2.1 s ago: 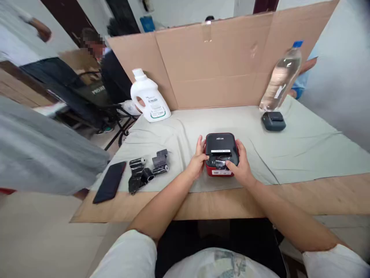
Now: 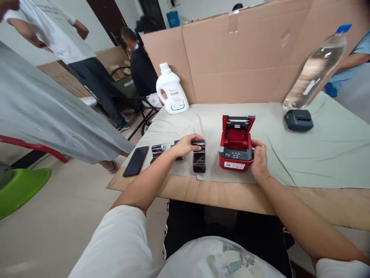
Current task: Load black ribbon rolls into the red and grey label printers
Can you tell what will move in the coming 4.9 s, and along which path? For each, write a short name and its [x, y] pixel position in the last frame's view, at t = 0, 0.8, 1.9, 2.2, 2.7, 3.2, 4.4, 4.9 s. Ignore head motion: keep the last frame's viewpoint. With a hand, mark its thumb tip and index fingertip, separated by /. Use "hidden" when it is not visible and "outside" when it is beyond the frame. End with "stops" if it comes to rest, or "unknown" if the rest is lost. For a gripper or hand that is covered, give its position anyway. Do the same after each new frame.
black ribbon roll: [199, 151] [185, 146] stops
black ribbon roll: [158, 150] [157, 150] [240, 144] [242, 143] [241, 143] hidden hidden hidden
left hand: [201, 149]/[203, 141] [158, 148]/[163, 144] [237, 146]/[244, 140] [237, 147]/[241, 140] [238, 123]/[241, 123] [221, 141]/[231, 138] [223, 150]/[229, 146] [217, 145]/[219, 136]
right hand: [260, 147]/[252, 142] [258, 147]/[252, 142] [246, 159]/[250, 144] [239, 164]/[239, 155] [232, 164]/[235, 158] [235, 162]/[233, 160] [230, 162]/[239, 146] [258, 146]/[253, 140]

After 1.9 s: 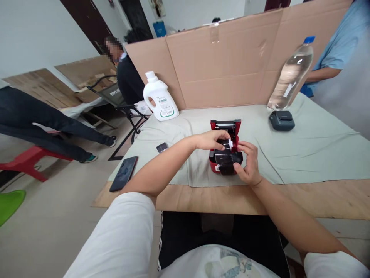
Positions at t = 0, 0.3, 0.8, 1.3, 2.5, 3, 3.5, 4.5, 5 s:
red and black label printer: [225, 157] [224, 154] [225, 153] [226, 150] [225, 150] [225, 151] [227, 147] [173, 119] [173, 119]
left hand: [225, 150]/[232, 143] [226, 150]/[230, 143] [225, 127]/[228, 127] [209, 147]/[219, 142] [212, 155]/[219, 150] [207, 151]/[208, 141] [213, 148]/[215, 137] [162, 116]/[165, 117] [204, 141]/[204, 136]
right hand: [235, 163]/[237, 147] [228, 168]/[228, 159] [222, 168]/[225, 162] [225, 166]/[223, 164] [220, 166]/[227, 150] [246, 148]/[241, 142] [247, 150]/[240, 145] [225, 159]/[224, 154] [222, 169]/[222, 162]

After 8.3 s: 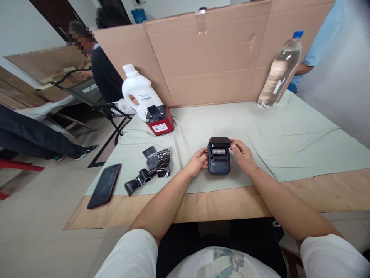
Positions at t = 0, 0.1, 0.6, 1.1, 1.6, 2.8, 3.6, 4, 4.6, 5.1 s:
black ribbon roll: [151, 158] [151, 158] [151, 158] [151, 158] [151, 158] [152, 166] [212, 170] [215, 162] stops
small white paper roll: [219, 152] [219, 152] [219, 152] [220, 149] [208, 148] [172, 170] stops
left hand: [211, 153]/[212, 150] [212, 154]/[213, 150] [205, 157]/[209, 149] [217, 151]/[219, 141] [204, 148]/[205, 146] [151, 172]/[150, 163] [212, 152]/[206, 161] [211, 149]/[209, 156] [211, 158]/[210, 152] [212, 158]/[210, 152]
right hand: [231, 145]/[227, 145] [232, 146]/[226, 142] [226, 148]/[223, 141] [228, 146]/[223, 145] [228, 146]/[223, 146] [225, 148]/[223, 146] [227, 148]/[224, 145] [219, 162]/[217, 153] [221, 152]/[219, 147] [223, 151]/[226, 141]

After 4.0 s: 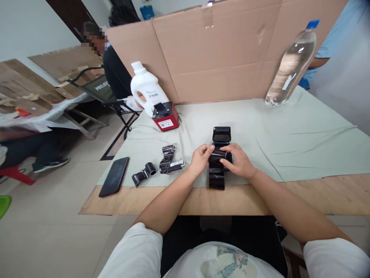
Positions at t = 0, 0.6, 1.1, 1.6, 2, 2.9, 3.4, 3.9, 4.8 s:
small grey label printer: [221, 147] [221, 149] [221, 149] [221, 153] [221, 151] [219, 153] [217, 149] [279, 112] [282, 113]
left hand: [215, 145]/[213, 152] [214, 154]/[214, 149] [215, 154]/[214, 148] [215, 156]/[209, 143] [216, 155]/[212, 143] [215, 152]/[209, 143] [213, 149]/[205, 146] [215, 157]/[213, 155] [166, 104]/[162, 102]
right hand: [222, 159]/[221, 149] [224, 148]/[223, 144] [227, 148]/[230, 138] [234, 142]/[230, 139] [226, 149]/[228, 141] [225, 150]/[225, 139] [217, 163]/[224, 141] [271, 118]/[295, 108] [237, 148]/[238, 141]

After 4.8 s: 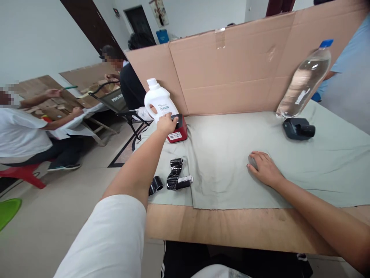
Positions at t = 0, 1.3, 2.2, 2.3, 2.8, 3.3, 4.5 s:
red and black label printer: [176, 129] [240, 162] [238, 169] [239, 169] [237, 168] [238, 169] [239, 170]
left hand: [177, 117]/[173, 115] [253, 178]/[236, 164] unknown
right hand: [249, 164]/[249, 156] [259, 150]/[253, 141] [255, 151]/[248, 144] [255, 156]/[251, 144] [236, 195]/[242, 188] [236, 193]/[242, 187] [262, 156]/[253, 157]

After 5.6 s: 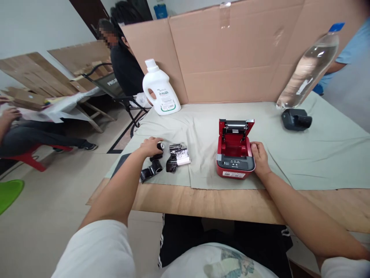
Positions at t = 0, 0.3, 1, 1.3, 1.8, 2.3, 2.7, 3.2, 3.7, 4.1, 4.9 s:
red and black label printer: [235, 155] [235, 155] [240, 154] [237, 154] [234, 153] [236, 151] [235, 152] [235, 152] [234, 153] [235, 154] [208, 127]
black ribbon roll: [175, 151] [179, 148] [233, 151] [238, 148] [239, 150] hidden hidden hidden hidden hidden hidden
left hand: [162, 151]/[163, 141] [174, 151]/[181, 143] [231, 157]/[236, 148] [236, 151]/[238, 145] [227, 130]/[226, 123] [218, 153]/[225, 146] [217, 157]/[225, 149] [228, 172]/[227, 150] [228, 171]/[227, 151] [215, 150]/[218, 140] [195, 119]/[203, 121]
right hand: [253, 144]/[249, 145] [254, 144]/[249, 145] [260, 151]/[255, 144] [256, 165]/[249, 153] [232, 172]/[236, 165] [235, 170]/[236, 169] [240, 173]/[241, 153] [235, 169]/[240, 151] [235, 168]/[240, 155] [257, 146]/[252, 141] [237, 156]/[236, 151]

